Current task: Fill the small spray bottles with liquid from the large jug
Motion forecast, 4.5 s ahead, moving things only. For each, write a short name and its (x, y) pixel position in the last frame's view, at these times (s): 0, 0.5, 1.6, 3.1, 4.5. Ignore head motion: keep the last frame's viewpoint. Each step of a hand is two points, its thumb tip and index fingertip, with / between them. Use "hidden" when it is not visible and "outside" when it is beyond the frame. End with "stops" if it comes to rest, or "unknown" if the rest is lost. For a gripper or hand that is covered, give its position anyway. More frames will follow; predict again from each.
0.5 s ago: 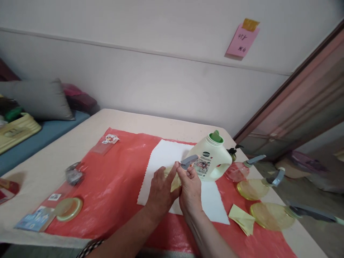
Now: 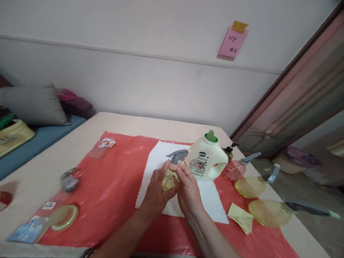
small yellow spray bottle with grey and peach trigger: (171, 177) (175, 184) (171, 180) stops
left hand: (177, 183)/(169, 161) (182, 194)/(173, 163) (175, 192)/(171, 169) (179, 190)/(174, 166) (177, 186)/(172, 165)

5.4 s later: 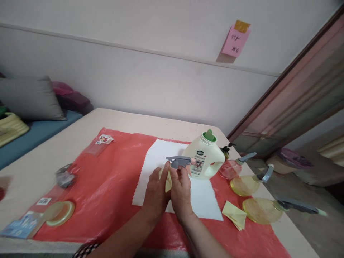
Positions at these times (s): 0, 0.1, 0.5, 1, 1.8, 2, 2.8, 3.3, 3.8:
small yellow spray bottle with grey and peach trigger: (170, 178) (170, 178) (163, 177) (176, 200) (169, 189) (169, 195) (166, 194) (166, 186) (166, 172)
left hand: (172, 184)/(168, 163) (173, 184)/(169, 163) (170, 179)/(162, 157) (182, 211)/(186, 175) (175, 199)/(177, 175) (174, 206)/(180, 179) (173, 206)/(179, 181) (171, 193)/(169, 170) (150, 191)/(149, 190)
right hand: (171, 165)/(170, 165) (171, 165)/(170, 165) (172, 166)/(166, 157) (184, 178)/(175, 172) (177, 171)/(170, 166) (179, 173)/(170, 170) (177, 175)/(166, 172) (173, 168)/(167, 167) (167, 166)/(168, 158)

